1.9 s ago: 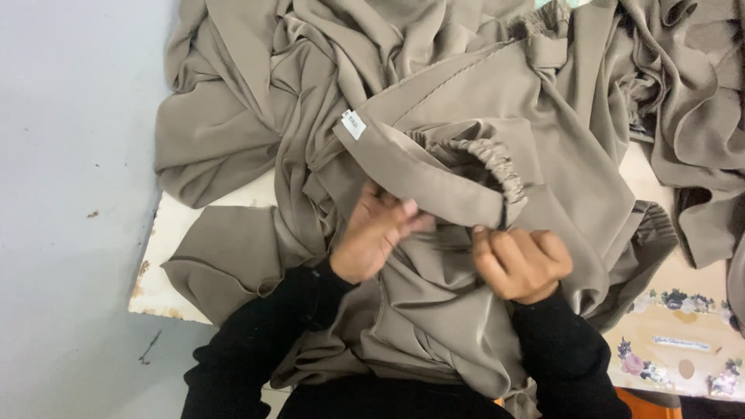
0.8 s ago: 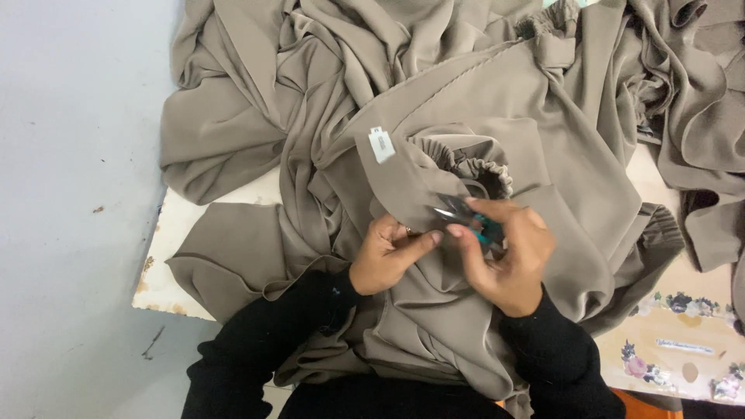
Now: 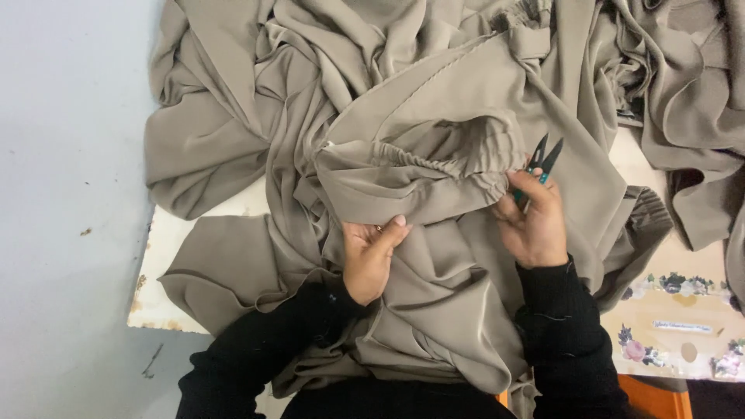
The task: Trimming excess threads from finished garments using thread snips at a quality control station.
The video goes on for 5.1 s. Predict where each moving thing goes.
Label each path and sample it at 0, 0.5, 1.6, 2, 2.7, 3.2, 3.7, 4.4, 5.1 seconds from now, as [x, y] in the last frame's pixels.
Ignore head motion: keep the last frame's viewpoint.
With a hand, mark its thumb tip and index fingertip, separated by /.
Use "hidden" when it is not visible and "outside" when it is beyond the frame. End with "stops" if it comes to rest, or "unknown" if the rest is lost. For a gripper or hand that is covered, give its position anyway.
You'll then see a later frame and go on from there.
black and teal thread snips: [539, 168] [544, 187] [530, 210] [488, 217] [493, 241] [512, 250] outside [483, 214] [491, 224]
taupe garment with elastic waistband: [428, 250] [443, 256] [418, 264] [419, 261] [424, 266] [425, 265] [416, 265] stops
left hand: [403, 221]/[381, 190] [436, 257]/[457, 249] [442, 237]/[435, 244] [460, 221]/[439, 204] [456, 214]/[450, 218] [447, 231]/[434, 240] [391, 194]/[380, 200] [429, 205]/[403, 229] [399, 202]/[387, 220]
right hand: [508, 168]/[522, 191] [529, 179]/[521, 210] [484, 219]/[485, 227] [457, 216]/[461, 211] [470, 225]/[464, 220] [487, 232]/[475, 239] outside/[736, 181] [459, 215]/[472, 209] [450, 224]/[451, 201]

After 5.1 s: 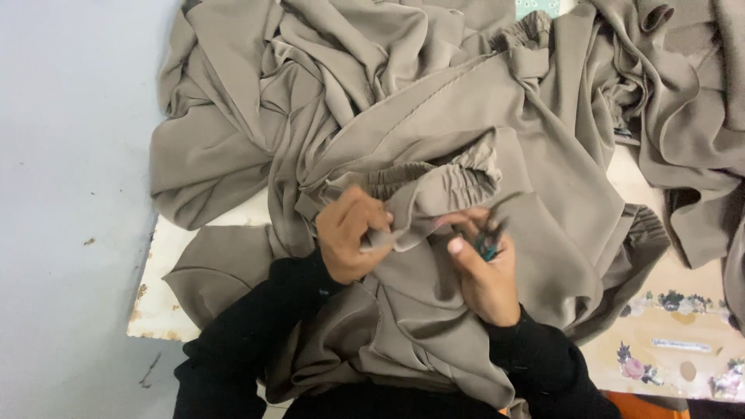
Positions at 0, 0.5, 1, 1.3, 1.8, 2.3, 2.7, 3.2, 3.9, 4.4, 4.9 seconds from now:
black and teal thread snips: [488, 239] [525, 245] [578, 206] [562, 199] [509, 285] [514, 222] [481, 216] [472, 210] [462, 202] [487, 211] [482, 243]
taupe garment with elastic waistband: [413, 277] [424, 290] [434, 289] [431, 287] [409, 286] [397, 267] [398, 284] [444, 219] [412, 271] [417, 265] [425, 283]
left hand: [397, 217]/[385, 234] [437, 245]/[440, 206] [387, 217]/[412, 209] [389, 208]/[414, 197] [400, 190]/[417, 164] [332, 145]/[315, 83] [422, 119]/[449, 119] [273, 76]/[295, 74] [366, 184]/[372, 176] [385, 205]/[401, 201] [414, 245]/[427, 230]
right hand: [448, 238]/[449, 215] [482, 246]/[477, 236] [540, 205]/[536, 217] [529, 199]/[526, 212] [476, 241]/[486, 240] [466, 215]/[474, 205] [438, 216]/[462, 222] [722, 103]/[735, 54] [464, 201]/[445, 178] [460, 212]/[477, 188] [447, 241]/[459, 216]

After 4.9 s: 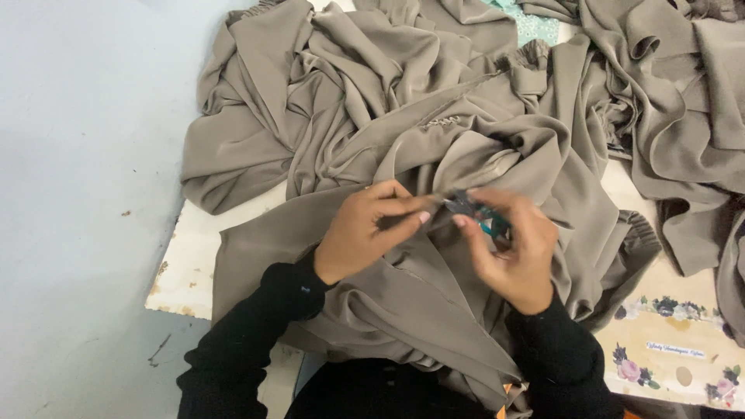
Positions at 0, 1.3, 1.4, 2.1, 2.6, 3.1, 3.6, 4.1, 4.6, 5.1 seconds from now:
black and teal thread snips: [483, 216] [471, 270] [471, 268] [462, 266] [470, 266] [485, 283] [488, 273] [453, 265] [458, 275] [460, 274]
taupe garment with elastic waistband: [431, 250] [432, 236] [432, 235] [426, 229] [426, 231] [430, 235] [426, 234] [422, 234] stops
left hand: [423, 215]/[435, 204] [413, 239]/[415, 256] [413, 241]/[416, 256] [405, 241]/[414, 256] [408, 254]/[414, 265] [433, 251]/[431, 246] [411, 245]/[418, 257] [417, 259]/[414, 262] [407, 253]/[423, 274] [418, 259]/[418, 274]
right hand: [452, 215]/[464, 192] [449, 261]/[458, 261] [448, 258]/[458, 261] [444, 261]/[451, 263] [453, 264]/[460, 256] [488, 260]/[480, 250] [461, 270]/[485, 258] [446, 266]/[456, 254] [429, 274]/[430, 252] [426, 284]/[437, 255]

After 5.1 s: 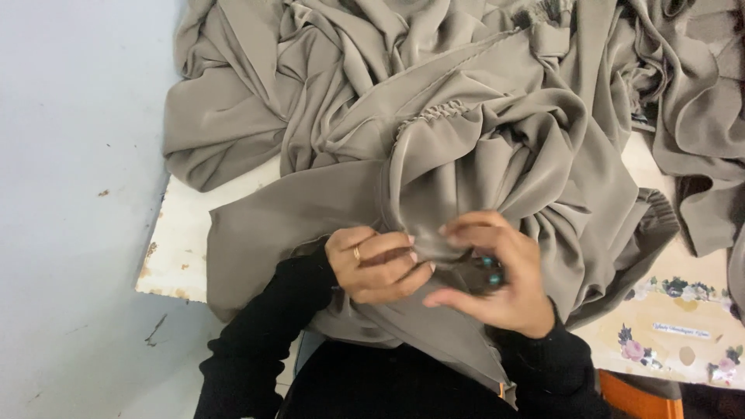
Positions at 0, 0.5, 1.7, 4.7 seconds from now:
black and teal thread snips: [477, 272] [499, 283] [476, 268] hidden
taupe garment with elastic waistband: [433, 227] [441, 233] [440, 237] outside
left hand: [432, 256]/[429, 269] [416, 235]/[419, 244] [418, 249]/[429, 254] [618, 289]/[608, 278]
right hand: [439, 282]/[451, 250] [464, 281]/[476, 249] [454, 267]/[474, 257] outside

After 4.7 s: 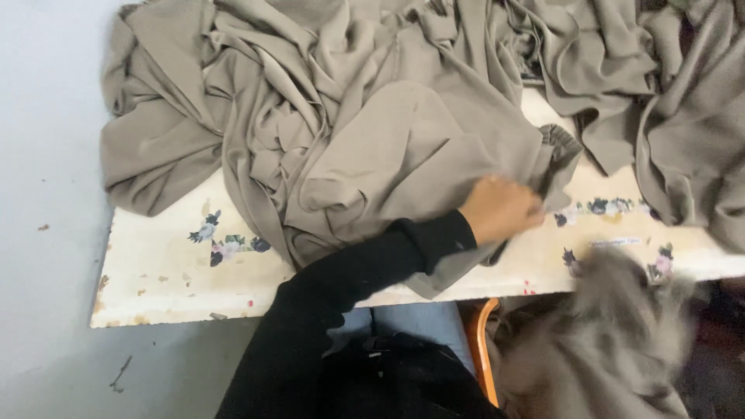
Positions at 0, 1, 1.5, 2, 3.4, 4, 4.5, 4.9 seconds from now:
black and teal thread snips: hidden hidden hidden hidden [609, 146] [537, 107] [534, 109] [557, 149]
taupe garment with elastic waistband: [600, 343] [497, 326] stops
taupe garment with elastic waistband: [436, 163] [560, 99] [620, 226] [369, 140] [370, 157] [361, 147] [370, 149] [358, 158]
left hand: [540, 208]/[532, 203] [513, 194]/[479, 118] [530, 288]/[515, 283] [328, 171]/[343, 156] [119, 174]/[75, 146] [140, 145]/[154, 142] [273, 187]/[265, 158] [124, 149]/[122, 151]
right hand: [650, 260]/[701, 197] outside unknown

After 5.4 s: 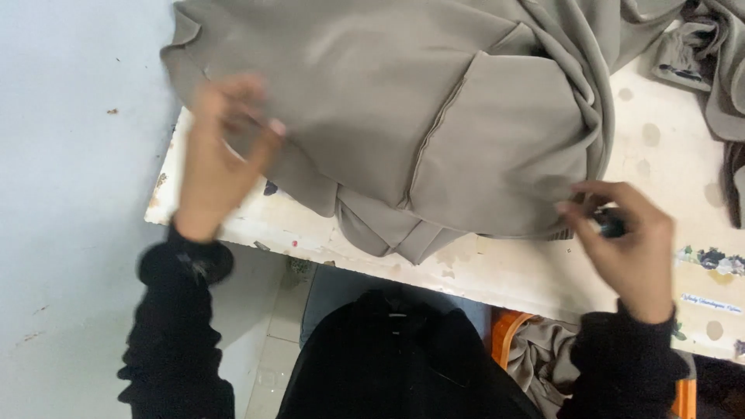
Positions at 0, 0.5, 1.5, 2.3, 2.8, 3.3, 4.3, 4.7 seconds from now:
black and teal thread snips: [609, 221] [414, 300] [725, 236] [574, 186] [528, 187] [559, 198] [513, 218] [508, 234]
taupe garment with elastic waistband: [407, 128] [407, 129] [448, 139] [422, 113] [411, 116] [415, 117] [410, 120] [410, 123]
left hand: [280, 128]/[263, 89] [430, 213]/[434, 210] outside/[344, 14] [472, 152]/[432, 163] [463, 171]/[441, 163] [471, 187]/[467, 148] [471, 203]/[466, 146] [476, 202]/[474, 140]
right hand: [561, 212]/[572, 191] [384, 310]/[383, 298] [661, 205]/[662, 219] [542, 184]/[562, 163] [527, 186]/[530, 179] [516, 193]/[558, 153] [504, 213]/[514, 211] [490, 226]/[505, 219]

